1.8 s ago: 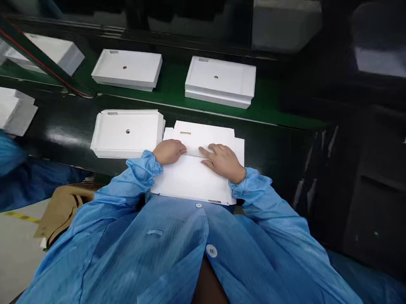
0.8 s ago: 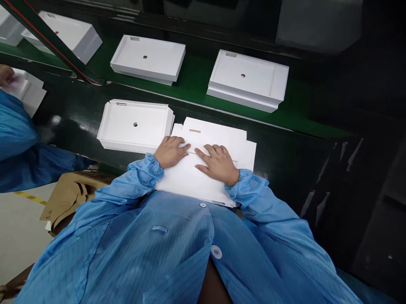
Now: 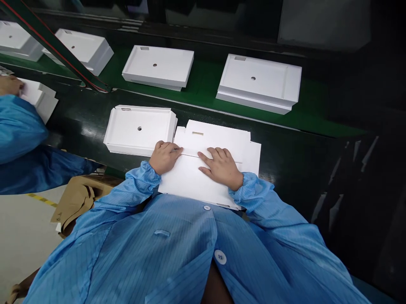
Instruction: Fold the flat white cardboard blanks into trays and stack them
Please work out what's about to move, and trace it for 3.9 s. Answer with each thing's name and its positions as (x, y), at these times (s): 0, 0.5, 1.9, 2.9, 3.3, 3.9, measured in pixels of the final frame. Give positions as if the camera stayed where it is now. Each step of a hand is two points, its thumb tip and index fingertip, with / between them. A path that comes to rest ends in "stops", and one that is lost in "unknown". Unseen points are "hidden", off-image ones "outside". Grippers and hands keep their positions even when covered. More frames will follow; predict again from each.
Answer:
white cardboard tray blank: (195, 178) (196, 179) (201, 175) (202, 175) stops
left hand: (179, 154)/(184, 150) (182, 159)/(183, 151) (185, 148)/(190, 149) (185, 148)/(189, 148) (188, 147)/(187, 148) (208, 151)/(210, 152)
right hand: (201, 168)/(199, 153) (201, 167)/(199, 153) (195, 151)/(195, 152) (202, 153)/(204, 154) (221, 154)/(218, 156) (225, 157)/(225, 157)

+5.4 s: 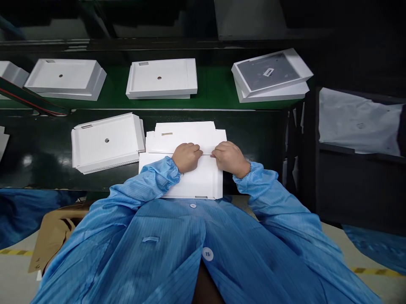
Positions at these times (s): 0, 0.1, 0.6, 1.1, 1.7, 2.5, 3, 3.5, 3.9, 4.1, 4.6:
white cardboard tray blank: (185, 175) (186, 175) (187, 176) (190, 175) (190, 175) (194, 165) (190, 160) (183, 146) (184, 156) (184, 159) (183, 164)
left hand: (197, 154)/(198, 157) (197, 155)/(199, 157) (201, 154)/(201, 155) (162, 151)/(164, 152) (161, 151)/(166, 152) (157, 155)/(152, 143) (162, 155)/(162, 148) (158, 120)/(155, 111) (173, 124)/(177, 114) (171, 130)/(175, 121) (165, 136)/(171, 132)
right hand: (212, 153)/(214, 158) (212, 154)/(214, 159) (207, 155)/(209, 157) (214, 153)/(217, 155) (200, 155)/(202, 154) (212, 147)/(212, 151) (195, 142)/(198, 143) (200, 129)/(201, 129) (205, 134)/(209, 128) (198, 130)/(196, 119) (197, 137)/(196, 132)

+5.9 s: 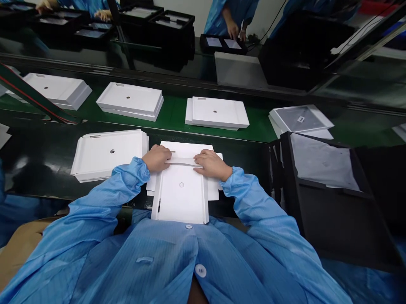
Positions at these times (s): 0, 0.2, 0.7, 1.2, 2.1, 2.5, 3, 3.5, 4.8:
white cardboard tray blank: (181, 187) (181, 188) (181, 187) (181, 186) (181, 185) (182, 185) (182, 182) (180, 152) (111, 153)
left hand: (169, 163)/(169, 161) (175, 171)/(176, 160) (178, 168)/(176, 163) (175, 158)/(179, 153) (177, 156)/(177, 157) (176, 155)/(178, 152) (174, 152)/(173, 139) (138, 180)/(147, 165) (82, 157)/(79, 154)
right hand: (195, 169)/(196, 166) (191, 174)/(193, 164) (188, 169)/(188, 163) (189, 159)/(187, 157) (188, 157)/(189, 158) (194, 157)/(194, 157) (199, 153)/(199, 156) (219, 147)/(216, 146) (211, 182)/(209, 182)

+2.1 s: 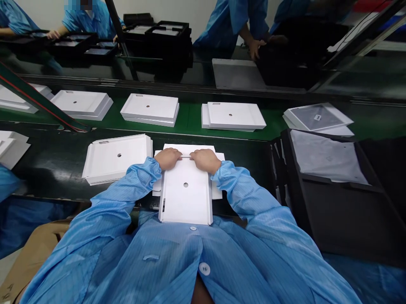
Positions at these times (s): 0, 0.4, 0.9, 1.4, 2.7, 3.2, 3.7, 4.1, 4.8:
white cardboard tray blank: (186, 185) (186, 185) (187, 181) (184, 152) (119, 158) stops
white cardboard tray blank: (189, 149) (189, 149) (189, 149) (189, 149) (189, 149) (189, 149) (189, 149) (193, 170) (190, 169)
left hand: (180, 158)/(180, 158) (179, 156)/(182, 154) (177, 153)/(176, 141) (144, 179)/(153, 166) (93, 162)/(90, 159) (145, 163)/(144, 153) (150, 165)/(152, 157) (168, 164)/(168, 155) (171, 151)/(170, 151)
right hand: (191, 158)/(192, 159) (197, 157)/(197, 158) (201, 153)/(202, 156) (219, 146)/(218, 145) (215, 181)/(212, 181) (216, 181)/(213, 181) (217, 181)/(214, 181) (214, 179)/(211, 179) (199, 155)/(199, 147)

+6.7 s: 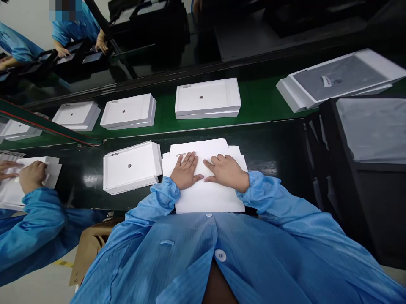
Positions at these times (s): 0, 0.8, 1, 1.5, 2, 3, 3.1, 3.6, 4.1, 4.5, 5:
left hand: (202, 174)/(199, 157) (198, 169)/(198, 166) (198, 167)/(198, 166) (194, 164)/(198, 162) (198, 162)/(198, 153) (192, 157)/(194, 155) (193, 157)/(195, 153) (208, 156)/(211, 149) (208, 156)/(211, 151) (207, 157)/(211, 155) (207, 157)/(211, 155)
right hand: (205, 179)/(205, 160) (206, 168)/(208, 166) (206, 166)/(207, 165) (208, 158)/(206, 160) (207, 162)/(205, 152) (223, 154)/(223, 152) (224, 152)/(222, 153) (223, 154)/(218, 148) (220, 156)/(218, 149) (220, 156)/(223, 157) (226, 157)/(226, 152)

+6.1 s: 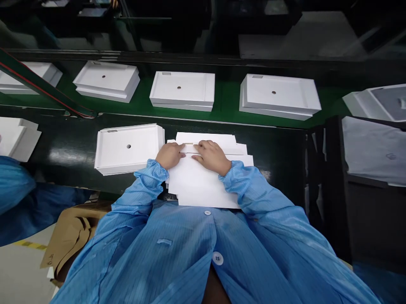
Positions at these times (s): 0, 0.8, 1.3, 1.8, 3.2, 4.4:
white cardboard tray blank: (208, 177) (210, 175) (211, 175) (211, 173) (214, 165) (199, 173)
left hand: (184, 154)/(185, 146) (186, 153)/(192, 147) (186, 152)/(190, 151) (181, 153)/(186, 152) (180, 148)/(169, 136) (187, 142)/(186, 135)
right hand: (193, 156)/(195, 147) (191, 153)/(191, 146) (193, 152)/(193, 154) (199, 153)/(200, 152) (256, 155)/(250, 157) unknown

